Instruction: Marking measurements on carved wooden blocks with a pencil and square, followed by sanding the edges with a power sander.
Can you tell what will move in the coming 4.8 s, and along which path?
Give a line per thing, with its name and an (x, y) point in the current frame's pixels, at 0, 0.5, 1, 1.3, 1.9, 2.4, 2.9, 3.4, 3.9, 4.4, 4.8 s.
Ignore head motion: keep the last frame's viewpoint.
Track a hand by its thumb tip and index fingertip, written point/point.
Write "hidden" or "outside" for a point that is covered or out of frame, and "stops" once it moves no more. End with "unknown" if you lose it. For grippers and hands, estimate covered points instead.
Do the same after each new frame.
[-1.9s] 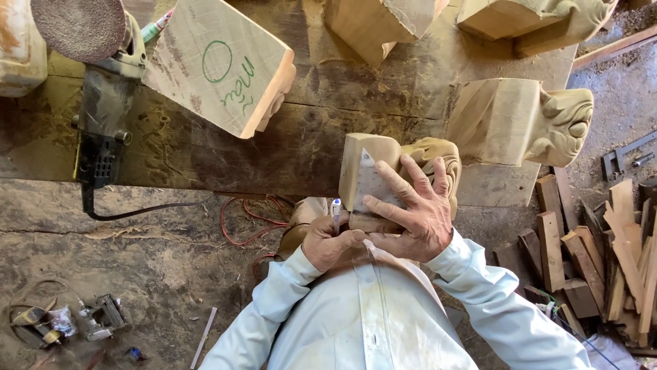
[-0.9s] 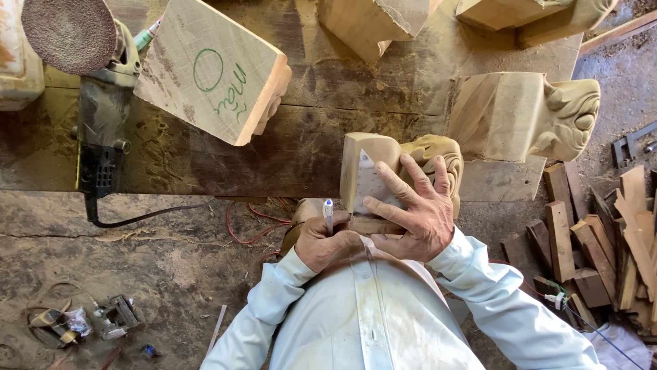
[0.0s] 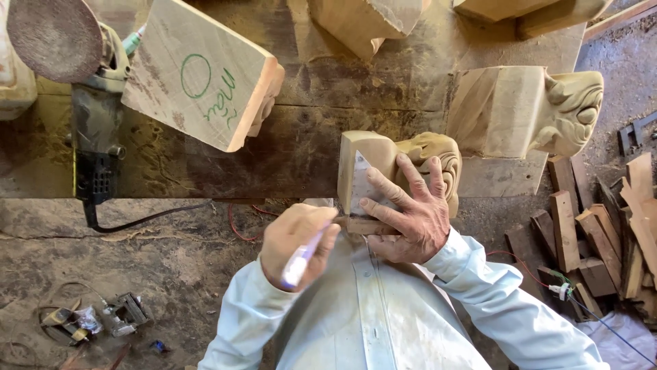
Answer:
carved wooden block: (398, 170) (398, 170) (398, 170) (398, 170) (398, 170) (398, 170) (398, 170) (400, 173) (403, 174) (378, 190) (364, 174)
blue and white pen: (303, 257) (345, 221) (345, 197) (339, 240) (341, 226) (281, 250) (285, 255) (329, 141) (312, 160) (299, 171) (418, 87)
triangular metal square with wooden handle: (365, 201) (365, 198) (364, 199) (365, 198) (368, 200) (381, 202) (396, 204) (447, 209) (470, 183) (429, 187) (336, 247)
left hand: (334, 225)/(336, 213) (355, 196)/(359, 192) (347, 198)/(356, 180) (347, 217)/(358, 206) (345, 213)/(352, 204) (310, 245)/(309, 250) (309, 230)/(316, 234) (343, 143)/(355, 131) (326, 171)/(330, 163) (319, 181)/(324, 170) (404, 106)/(398, 109)
right hand: (370, 235)/(361, 207) (372, 235)/(360, 204) (371, 236)/(362, 204) (368, 235)/(360, 205) (370, 232)/(360, 205) (441, 251)/(447, 233) (411, 229)/(399, 222) (471, 194)/(456, 200) (504, 155)/(504, 181) (443, 159)/(432, 173) (350, 228)/(354, 231)

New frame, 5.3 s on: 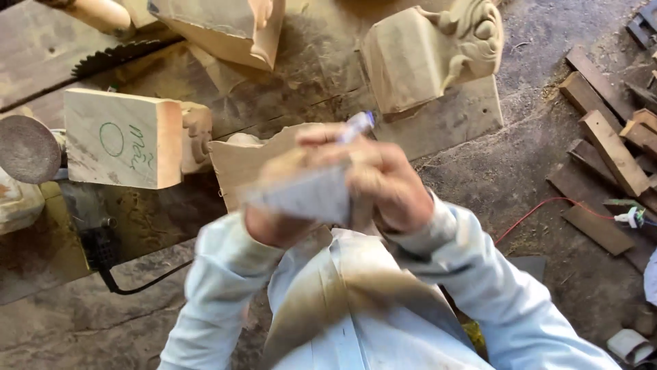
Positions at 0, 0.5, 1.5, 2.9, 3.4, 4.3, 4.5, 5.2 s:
carved wooden block: (262, 164) (262, 164) (262, 164) (262, 164) (262, 164) (262, 164) (262, 164) (279, 164)
blue and white pen: (355, 126) (350, 161) (330, 189) (375, 107) stops
triangular metal square with wooden handle: (313, 195) (275, 207) (202, 241) (181, 209) stops
power sander with orange disc: (77, 195) (77, 195) (77, 195) (77, 195) (130, 271) (391, 181) (348, 210) (286, 211)
left hand: (333, 176)/(336, 173) (275, 207)/(265, 196) (191, 253)/(188, 253) (108, 214)/(53, 215) (168, 307)/(169, 300) (335, 263)/(316, 243) (272, 227)/(227, 212) (278, 190)/(231, 159)
right hand: (356, 184)/(318, 165) (319, 226)/(312, 150) (314, 199)/(316, 202) (309, 201)/(323, 140) (324, 238)/(311, 190) (387, 228)/(387, 207) (362, 239)/(364, 204) (303, 242)/(309, 209)

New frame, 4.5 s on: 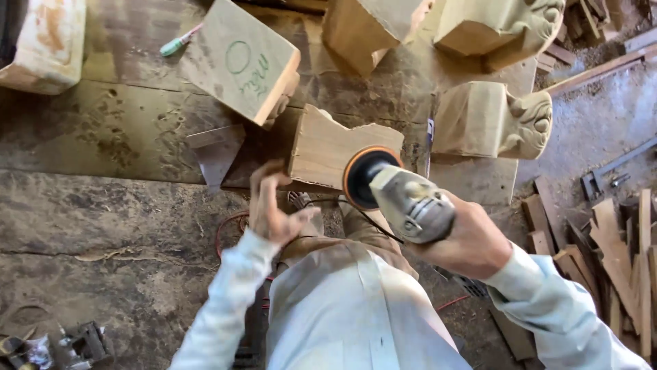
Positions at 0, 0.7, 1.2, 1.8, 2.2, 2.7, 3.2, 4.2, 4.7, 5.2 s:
power sander with orange disc: (416, 209) (360, 189) (345, 183) (356, 181) (415, 208) (386, 174) (389, 199) (522, 176) (508, 192) (516, 200)
left hand: (319, 202)/(288, 171) (323, 175)/(298, 129) (320, 172)/(301, 129) (327, 180)/(303, 128) (328, 183)/(300, 129) (327, 182)/(300, 129) (327, 177)/(299, 128) (373, 271)/(367, 228) (325, 188)/(295, 148) (311, 185)/(297, 151)
right hand: (410, 240)/(419, 212) (358, 223)/(368, 198) (344, 222)/(355, 195) (355, 221)/(366, 189) (404, 243)/(418, 218) (375, 211)/(388, 187) (377, 236)/(390, 207) (505, 201)/(487, 169) (497, 223)/(480, 185) (502, 224)/(486, 190)

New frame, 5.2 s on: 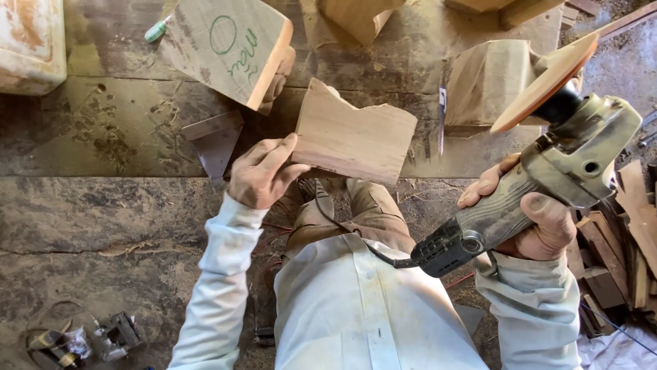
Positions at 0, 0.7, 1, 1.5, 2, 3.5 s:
carved wooden block: (354, 134) (367, 124) (355, 115) (353, 122) (349, 117) (325, 113)
power sander with orange disc: (544, 175) (613, 215) (610, 210) (573, 169) (410, 166) (421, 89)
left hand: (313, 171)/(294, 136) (341, 157)/(326, 98) (312, 120)/(306, 105) (329, 177)/(285, 123) (346, 171)/(283, 134) (356, 252)/(350, 211)
right hand: (527, 203)/(508, 165) (586, 239)/(577, 194) (564, 237)/(563, 200) (537, 204)/(529, 181) (407, 207)/(414, 155) (430, 130)/(397, 91)

